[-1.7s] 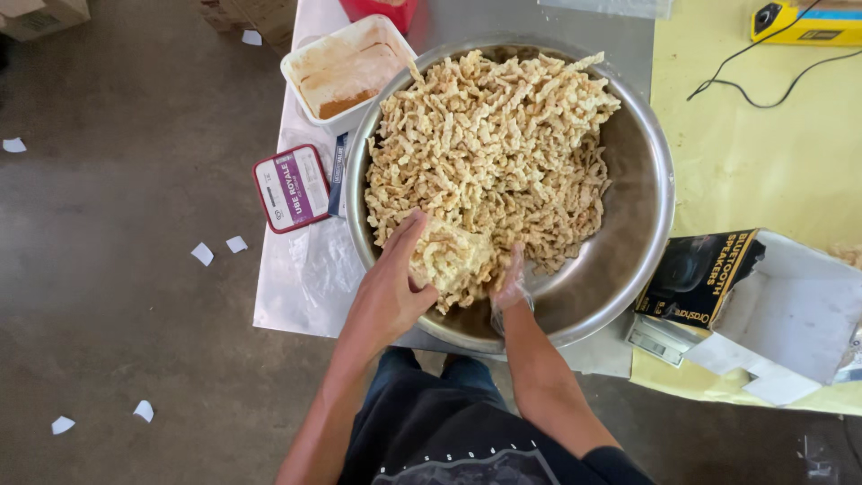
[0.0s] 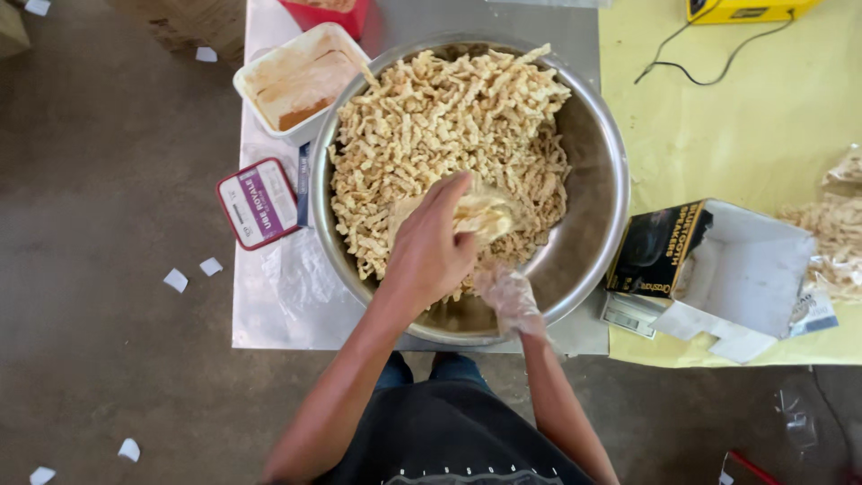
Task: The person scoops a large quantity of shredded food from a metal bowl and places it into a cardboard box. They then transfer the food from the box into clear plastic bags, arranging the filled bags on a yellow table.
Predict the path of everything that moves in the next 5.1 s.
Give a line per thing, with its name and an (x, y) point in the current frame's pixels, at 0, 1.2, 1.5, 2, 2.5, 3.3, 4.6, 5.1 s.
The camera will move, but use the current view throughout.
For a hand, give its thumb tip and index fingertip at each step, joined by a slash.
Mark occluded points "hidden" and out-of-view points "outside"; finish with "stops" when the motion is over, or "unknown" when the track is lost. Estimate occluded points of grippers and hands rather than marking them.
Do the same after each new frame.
clear plastic snack bag: (471, 218) (524, 167) stops
clear plastic snack bag: hidden hidden (307, 273) (308, 272) (289, 272) (350, 245) (447, 250) (447, 249)
left hand: (464, 238)/(463, 172) (293, 255)/(280, 254) (289, 298)/(269, 305) (276, 295)/(276, 300) (263, 270)/(267, 286) (342, 228)/(341, 239) (455, 282)/(461, 238) (453, 286)/(456, 275)
right hand: (497, 262)/(500, 268) (471, 280)/(471, 286) (463, 274)/(463, 280) (459, 291)/(458, 295) (482, 274)/(493, 273) (501, 225)/(474, 215) (586, 240)/(553, 207) (536, 251)/(538, 221)

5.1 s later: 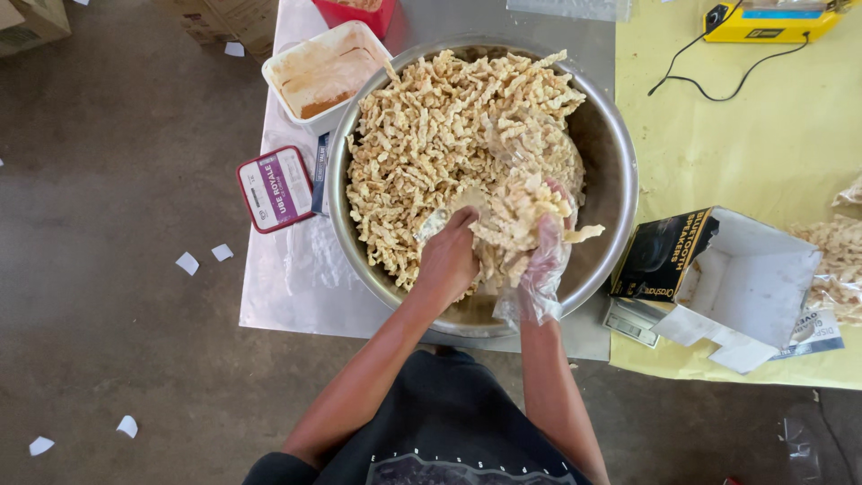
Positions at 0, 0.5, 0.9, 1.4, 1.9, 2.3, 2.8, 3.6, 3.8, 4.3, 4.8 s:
clear plastic snack bag: (458, 222) (468, 220) (466, 222) (436, 227) (419, 217) (459, 213) (469, 221) (435, 222) (418, 224) (416, 230) (446, 222)
left hand: (462, 257)/(466, 246) (463, 252)/(455, 238) (449, 241)/(444, 195) (416, 253)/(407, 194) (403, 252)/(395, 188) (453, 248)/(432, 188) (482, 252)/(445, 188) (423, 250)/(404, 183) (412, 264)/(389, 194) (409, 264)/(387, 196) (441, 250)/(416, 188)
right hand: (546, 217)/(549, 192) (474, 235)/(490, 195) (490, 226)/(491, 191) (543, 219)/(535, 226) (513, 219)/(493, 208) (558, 192)/(528, 177) (512, 191)/(526, 159) (526, 242)/(511, 242) (512, 227)/(493, 221) (489, 211)/(468, 205) (569, 176)/(519, 150)

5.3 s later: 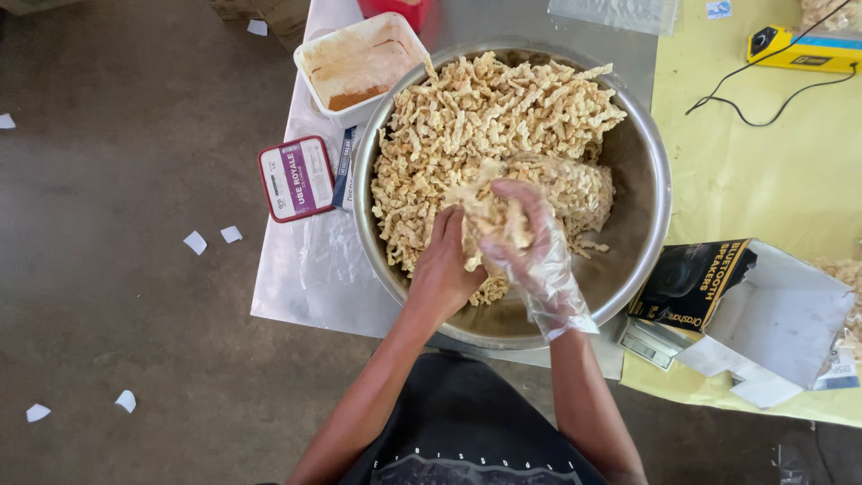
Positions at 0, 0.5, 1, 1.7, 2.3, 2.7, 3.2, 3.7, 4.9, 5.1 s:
clear plastic snack bag: (485, 232) (464, 242) (463, 247) (484, 243) (570, 227) (649, 127) (588, 142) stops
left hand: (482, 272)/(456, 209) (447, 268)/(438, 207) (438, 267)/(426, 207) (466, 259)/(449, 199) (552, 239)/(562, 171) (634, 118)/(635, 59) (495, 144)/(484, 121) (304, 274)/(286, 276) (300, 239)/(302, 257) (311, 235)/(305, 234)
right hand: (476, 244)/(495, 190) (553, 234)/(539, 238) (513, 241)/(496, 242) (567, 205)/(569, 202) (515, 295)/(517, 291) (516, 301)/(513, 300) (516, 289)/(519, 287) (483, 288)/(485, 289) (513, 266)/(498, 270) (511, 252)/(495, 249)

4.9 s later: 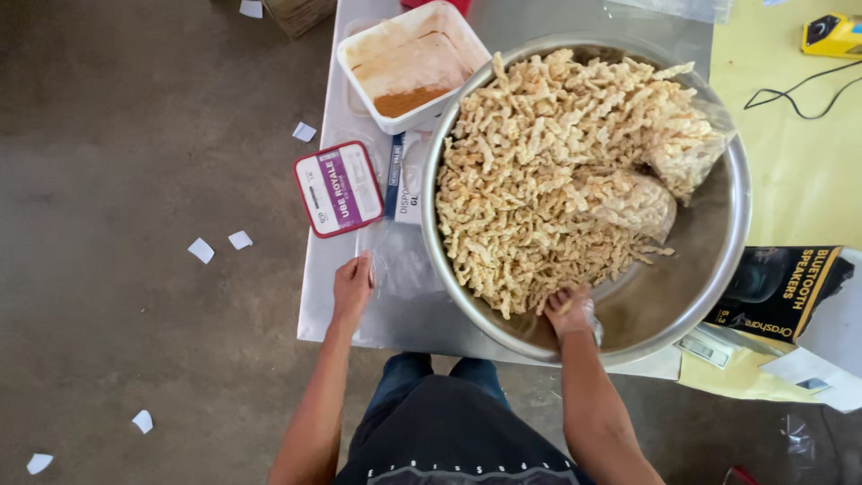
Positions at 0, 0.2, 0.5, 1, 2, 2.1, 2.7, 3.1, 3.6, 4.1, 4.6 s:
clear plastic snack bag: (393, 263) (416, 269) (462, 270) (530, 262) (566, 260) (566, 261) (584, 261) (625, 276) (583, 303) (585, 300) (613, 285)
left hand: (368, 257)/(370, 276) (402, 259)/(394, 258) (462, 236)/(461, 249) (539, 246)/(542, 239) (592, 298)/(591, 258) (591, 293)/(593, 263) (575, 294)/(565, 238) (605, 312)/(600, 244) (565, 334)/(563, 258) (576, 325)/(565, 257) (616, 312)/(597, 243)
right hand: (586, 274)/(563, 276) (581, 258)/(558, 254) (568, 250)/(544, 239) (645, 230)/(604, 210) (698, 262)/(678, 224) (687, 262)/(677, 227) (643, 302)/(631, 246) (643, 255)/(642, 259) (586, 252)/(558, 243) (613, 232)/(583, 212) (741, 256)/(708, 217)

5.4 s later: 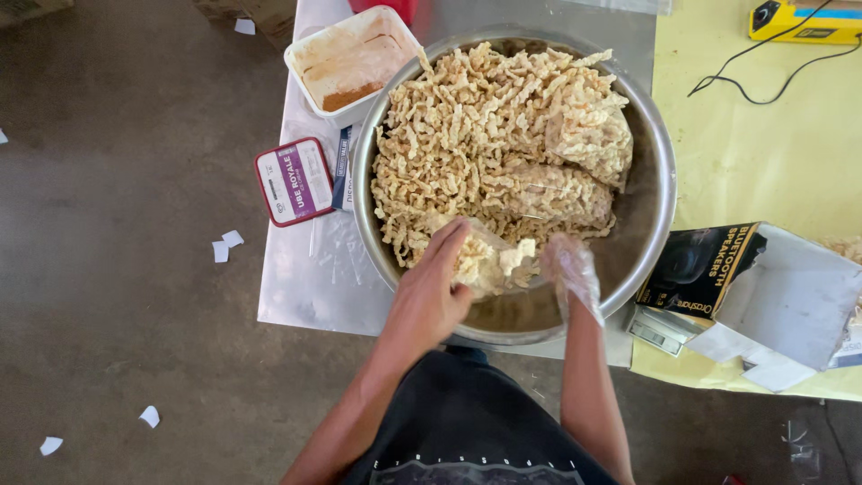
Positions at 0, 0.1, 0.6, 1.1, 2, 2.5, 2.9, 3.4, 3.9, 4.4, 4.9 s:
clear plastic snack bag: (488, 263) (481, 260) (465, 272) (457, 274) (500, 255) (502, 254) (484, 268) (457, 272) (496, 255) (521, 256) (501, 256)
left hand: (460, 289)/(459, 220) (450, 279)/(455, 210) (434, 312)/(444, 227) (427, 298)/(436, 234) (490, 298)/(482, 236) (458, 280)/(491, 234) (446, 291)/(466, 238) (422, 299)/(446, 242) (478, 295)/(491, 227) (516, 292)/(506, 217) (477, 277)/(482, 224)
right hand: (552, 230)/(545, 233) (544, 256)/(536, 263) (508, 215)/(486, 203) (521, 210)/(494, 199) (557, 236)/(549, 206) (571, 222)/(565, 229) (545, 229)/(529, 229) (505, 219)/(484, 215) (600, 209)/(562, 190) (600, 232)/(576, 205) (559, 238)/(553, 226)

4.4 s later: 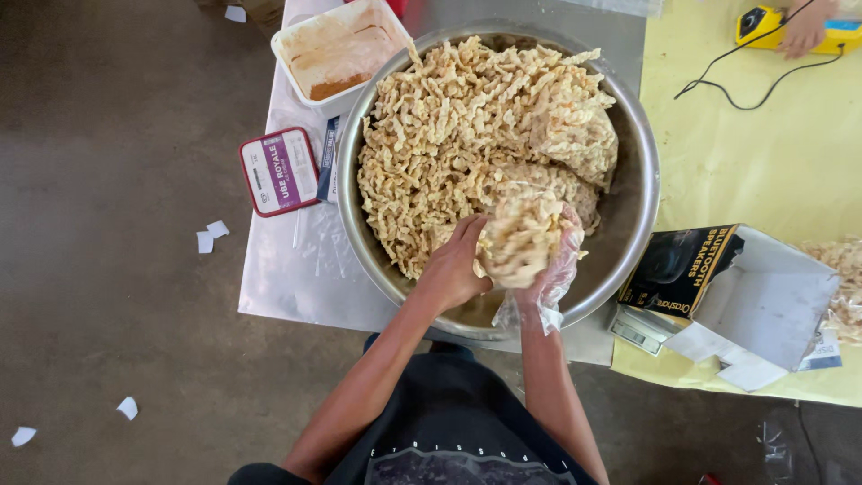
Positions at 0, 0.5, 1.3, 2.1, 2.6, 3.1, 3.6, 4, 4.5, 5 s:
clear plastic snack bag: (496, 253) (476, 254) (437, 258) (476, 261) (492, 260) outside (782, 307) (791, 305) (783, 325) hidden
left hand: (488, 289)/(480, 214) (449, 273)/(457, 220) (411, 279)/(418, 232) (453, 284)/(449, 230) (469, 276)/(481, 234) outside (787, 303)/(843, 297) (806, 314)/(827, 282) (377, 253)/(375, 254) (321, 241)/(304, 236)
right hand: (569, 230)/(549, 203) (528, 235)/(524, 223) (476, 210)/(468, 208) (548, 236)/(558, 233) (533, 291)/(531, 283) (634, 408)/(628, 405) (644, 438)/(634, 436) (633, 405)/(625, 404) (561, 352)/(552, 344) (480, 333)/(481, 331)

